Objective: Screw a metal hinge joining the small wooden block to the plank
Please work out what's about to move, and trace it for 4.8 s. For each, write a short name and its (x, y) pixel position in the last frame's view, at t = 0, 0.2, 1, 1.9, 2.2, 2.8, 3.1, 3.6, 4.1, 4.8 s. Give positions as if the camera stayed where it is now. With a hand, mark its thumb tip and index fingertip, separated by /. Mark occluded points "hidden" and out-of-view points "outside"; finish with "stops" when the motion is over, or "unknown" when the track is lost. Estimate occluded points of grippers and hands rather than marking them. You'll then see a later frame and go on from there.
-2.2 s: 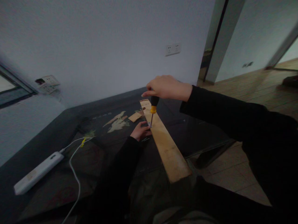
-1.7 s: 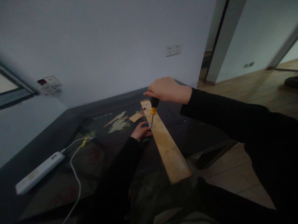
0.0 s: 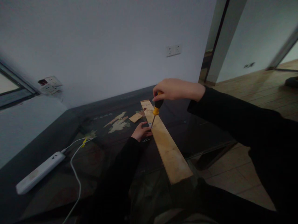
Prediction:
yellow and black screwdriver: (156, 110) (157, 111) (158, 111) (157, 106) (157, 107) (156, 108) (153, 108) (149, 107) (150, 106) (151, 106)
right hand: (152, 101)/(154, 99) (149, 100)/(156, 98) (159, 109)/(155, 104) (155, 101)/(156, 97) (156, 102)/(157, 98) (156, 104)/(155, 100) (154, 106)/(149, 101) (139, 100)/(145, 96) (140, 95)/(145, 93) (143, 95)/(148, 93)

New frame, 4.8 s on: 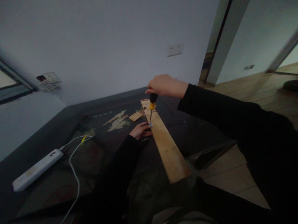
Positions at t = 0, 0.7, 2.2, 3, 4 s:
yellow and black screwdriver: (152, 105) (153, 104) (165, 101) (169, 114) (169, 117)
left hand: (152, 126)/(151, 123) (150, 123)/(151, 125) (152, 123)/(151, 124) (147, 121)/(147, 121) (150, 123)/(149, 124)
right hand: (145, 93)/(150, 91) (151, 98)/(149, 95) (172, 93)/(175, 95) (169, 118)/(167, 116) (170, 124)/(167, 120)

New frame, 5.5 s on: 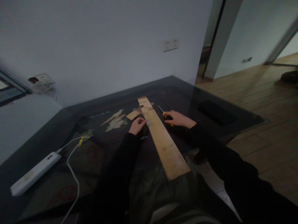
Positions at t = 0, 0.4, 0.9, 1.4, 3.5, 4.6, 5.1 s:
small wooden block: (133, 115) (133, 115) (133, 115) (133, 115) (134, 113) (138, 124) (138, 125)
left hand: (147, 121)/(145, 122) (147, 121)/(145, 122) (147, 121)/(145, 122) (145, 119)/(144, 119) (138, 117)/(131, 112) (139, 124)/(140, 120) (139, 125)/(141, 120)
right hand: (165, 122)/(163, 117) (165, 122)/(163, 117) (165, 122)/(163, 117) (164, 121)/(163, 116) (146, 127)/(145, 123) (146, 126)/(144, 121) (145, 125)/(144, 119)

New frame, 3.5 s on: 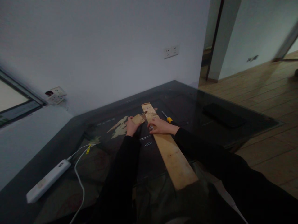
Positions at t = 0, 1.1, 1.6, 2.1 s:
small wooden block: (138, 120) (142, 131) stops
left hand: (142, 123)/(135, 118) (143, 131)/(144, 127) (143, 132)/(145, 127) (144, 132)/(145, 130)
right hand: (150, 133)/(149, 129) (150, 133)/(148, 127) (149, 132)/(148, 126) (145, 144)/(144, 146)

